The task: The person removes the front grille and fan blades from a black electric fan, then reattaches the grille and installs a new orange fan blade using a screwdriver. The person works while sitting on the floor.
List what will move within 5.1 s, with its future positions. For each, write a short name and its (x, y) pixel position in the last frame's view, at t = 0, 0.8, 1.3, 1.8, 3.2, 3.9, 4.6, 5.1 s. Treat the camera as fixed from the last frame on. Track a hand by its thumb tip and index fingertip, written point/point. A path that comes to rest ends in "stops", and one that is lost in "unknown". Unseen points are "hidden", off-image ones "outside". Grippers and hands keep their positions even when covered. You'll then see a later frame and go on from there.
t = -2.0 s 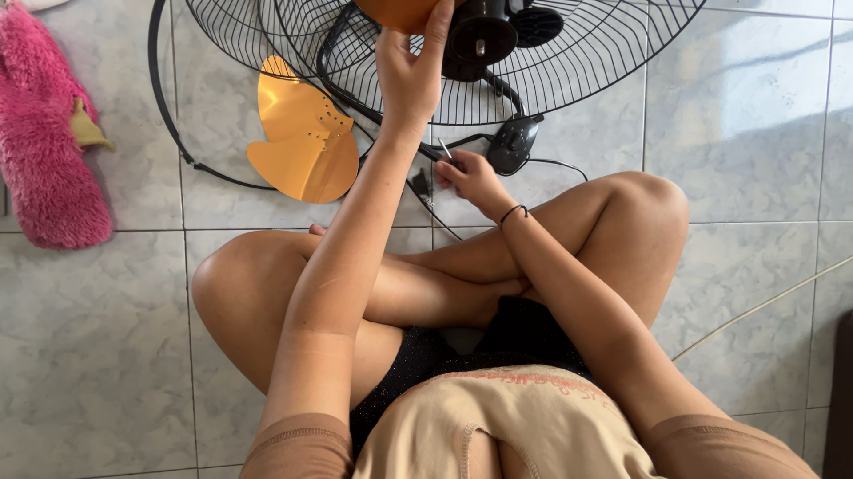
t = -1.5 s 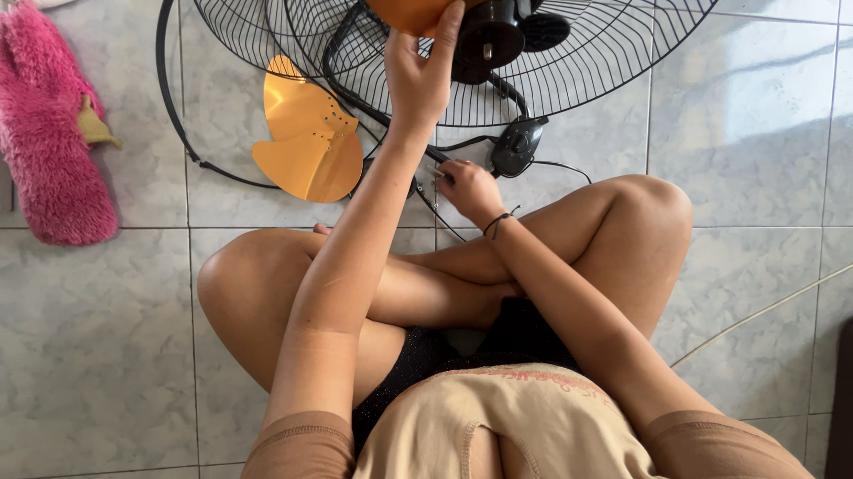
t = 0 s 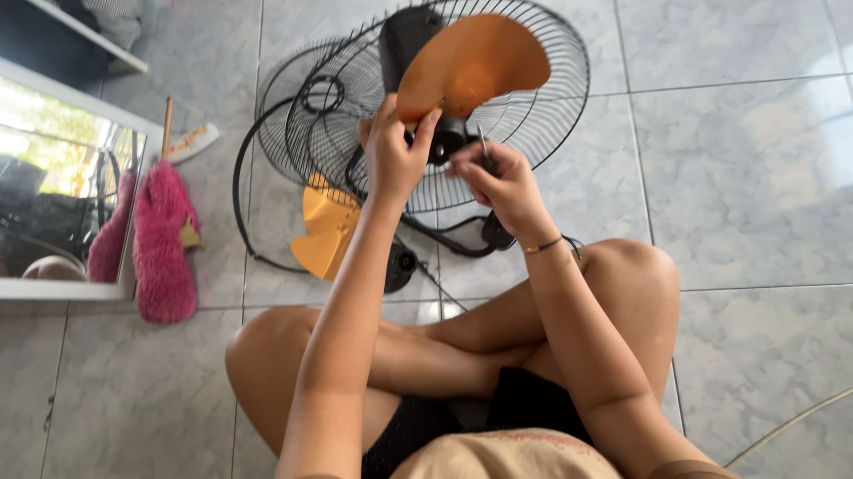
black-handled screwdriver: (486, 158) (470, 107) (471, 103) (465, 102) (460, 123) (462, 139) (457, 128) (455, 132)
black fan body with rear grille: (440, 113) (434, 98) (435, 102) (435, 99) (427, 100) stops
right hand: (464, 166)/(461, 162) (445, 108)/(445, 102) (446, 102)/(450, 98) (441, 99)/(450, 101) (466, 135)/(463, 114) (461, 143)/(460, 129) (472, 148)/(472, 137) (467, 143)/(478, 143)

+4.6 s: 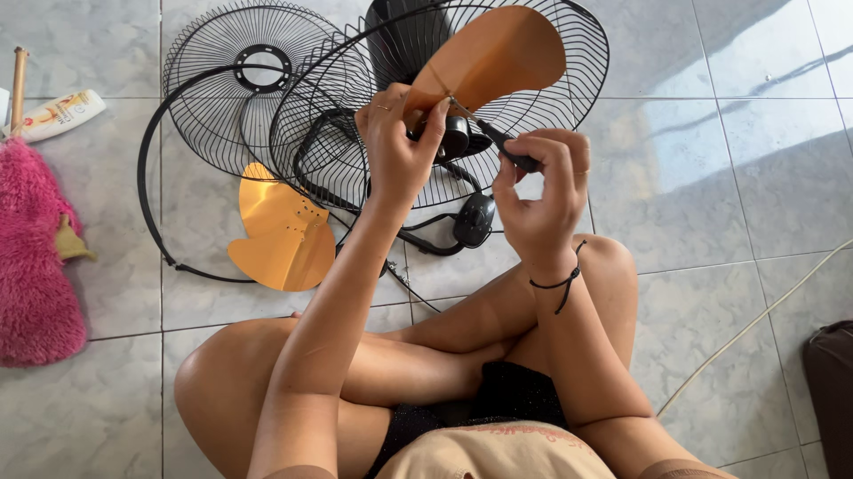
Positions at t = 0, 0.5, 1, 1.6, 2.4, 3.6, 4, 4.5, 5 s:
single orange fan blade: (492, 59) (490, 54) (486, 53) (488, 55) (498, 67) (496, 61) (501, 70) (502, 66) (504, 78)
right hand: (506, 159)/(517, 148) (499, 153)/(512, 154) (507, 163)/(503, 129) (505, 154)/(535, 173) (506, 150)/(509, 124) (482, 144)/(494, 149) (485, 151)/(502, 147) (497, 139)/(501, 150) (498, 148)/(509, 137)

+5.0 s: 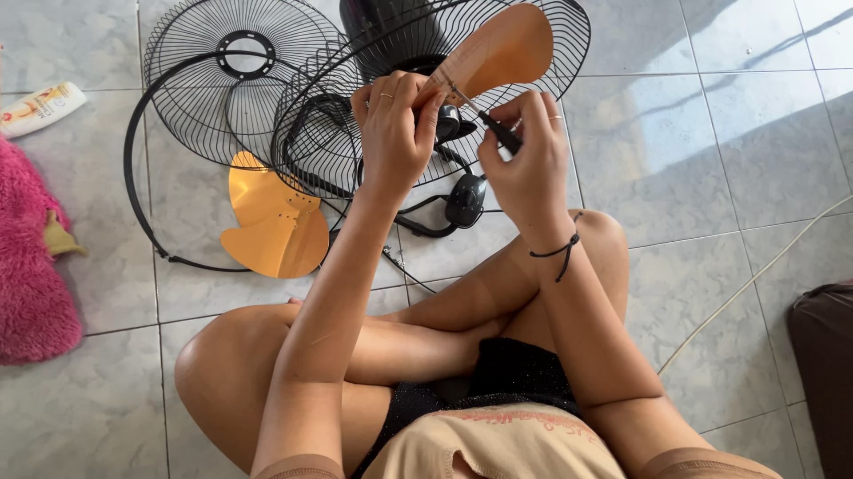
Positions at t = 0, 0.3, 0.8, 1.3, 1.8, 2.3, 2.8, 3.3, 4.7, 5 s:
black-handled screwdriver: (488, 121) (485, 122) (487, 123) (485, 125) (482, 121) (480, 129) (483, 128) (475, 124) (483, 124) (492, 139)
right hand: (490, 129)/(500, 117) (480, 122)/(494, 122) (508, 119)/(504, 127) (480, 133)/(492, 127) (492, 118)/(495, 124) (484, 141)/(497, 131) (490, 129)/(497, 138) (488, 118)/(494, 135) (484, 138)/(500, 120) (491, 145)/(489, 127)

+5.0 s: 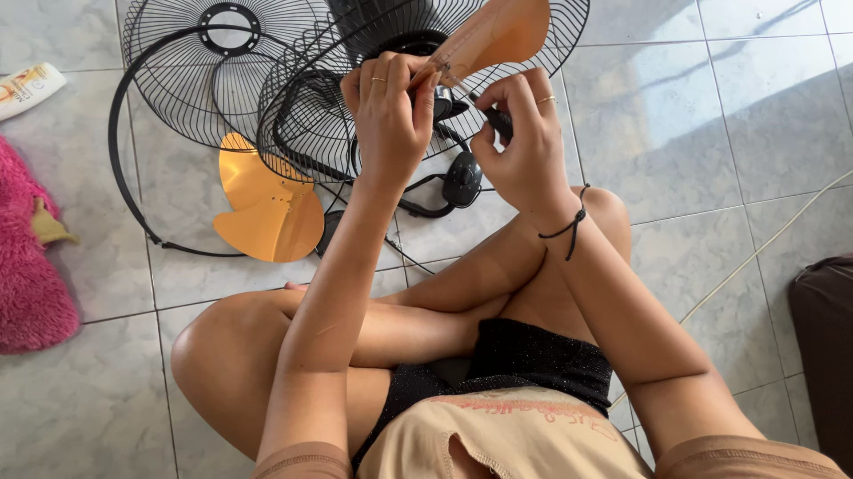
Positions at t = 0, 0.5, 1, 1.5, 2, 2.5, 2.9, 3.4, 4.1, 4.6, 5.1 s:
single orange fan blade: (493, 33) (493, 36) (488, 27) (485, 28) (498, 33) (507, 32) (511, 41) (510, 36) (504, 38) (508, 42) (505, 46)
black-handled screwdriver: (492, 116) (525, 113) (485, 105) (491, 103) (483, 111) (492, 105) (495, 108) (488, 109) (488, 106) (492, 108) (487, 117)
left hand: (434, 72)/(424, 73) (435, 72)/(423, 74) (434, 69)/(419, 69) (430, 68)/(409, 59) (443, 74)/(432, 73) (448, 78)/(439, 63) (451, 76)/(441, 66) (450, 79)/(444, 65) (443, 85)/(438, 69) stops
right hand: (491, 123)/(489, 104) (529, 99)/(539, 107) (479, 117)/(510, 114) (486, 114)/(517, 112) (486, 123)/(502, 121) (518, 102)/(514, 118) (489, 110)/(515, 110) (500, 106)/(507, 125) (483, 111)/(509, 109) (483, 113)/(500, 119) (493, 106)/(491, 130)

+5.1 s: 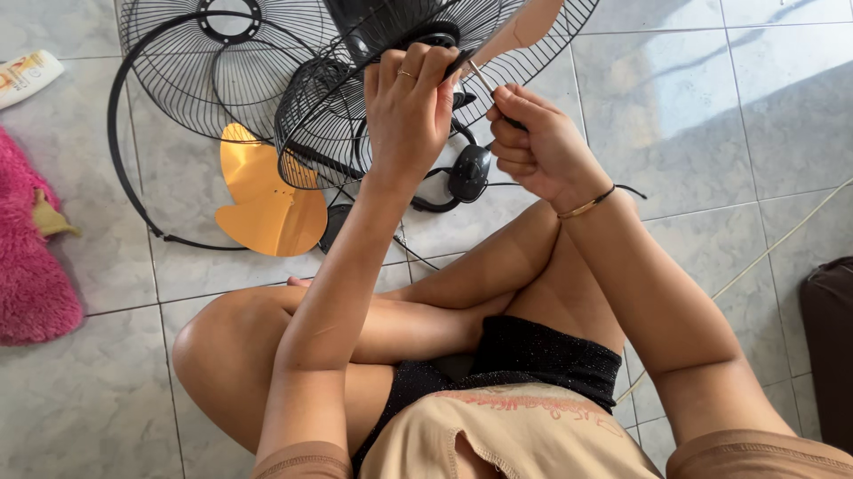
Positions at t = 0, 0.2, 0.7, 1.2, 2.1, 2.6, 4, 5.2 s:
single orange fan blade: (520, 28) (522, 31) (504, 29) (498, 32) (512, 46) (515, 53) (518, 50) (515, 45)
black-handled screwdriver: (498, 104) (496, 101) (476, 102) (420, 216) (426, 206) (482, 142) (490, 84) (486, 83)
left hand: (456, 73)/(452, 58) (455, 70)/(449, 57) (439, 69)/(430, 64) (434, 69)/(429, 56) (428, 94)/(439, 58) (431, 80)/(434, 59) (427, 84)/(432, 61) (430, 77)/(433, 54)
right hand: (505, 92)/(502, 117) (505, 88)/(497, 116) (486, 96)/(488, 128) (416, 222)/(414, 219) (422, 217)/(425, 208) (453, 151)/(457, 147) (445, 86)/(454, 86) (454, 82)/(456, 82)

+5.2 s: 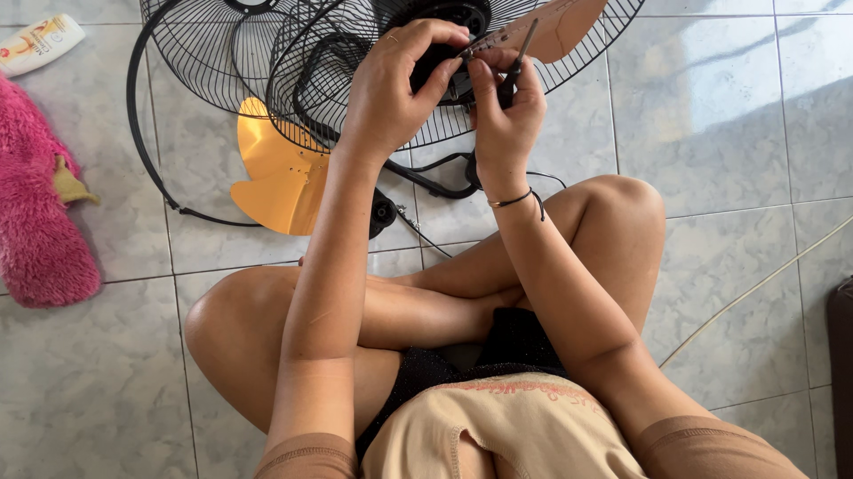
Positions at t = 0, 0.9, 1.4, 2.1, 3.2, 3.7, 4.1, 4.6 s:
single orange fan blade: (549, 29) (554, 31) (540, 37) (537, 33) (546, 29) (559, 26) (570, 22) outside
black-handled screwdriver: (514, 68) (523, 64) (528, 115) (474, 189) (463, 154) (462, 153) (456, 157) (476, 158)
black fan body with rear grille: (449, 40) (451, 42) (451, 44) (451, 45) (455, 42) (462, 37) (470, 41) (447, 26)
left hand: (454, 61)/(459, 36) (459, 65)/(459, 41) (462, 64)/(457, 42) (465, 60)/(459, 38) (474, 64)/(467, 40) (473, 69)/(470, 43) (471, 73)/(470, 47) (449, 39)/(445, 15)
right hand: (480, 66)/(482, 65) (485, 58)/(491, 61) (514, 102)/(499, 105) (472, 197)/(470, 191) (463, 163)/(459, 157) (462, 163)/(459, 166) (462, 165)/(459, 168) (481, 169)/(482, 171)

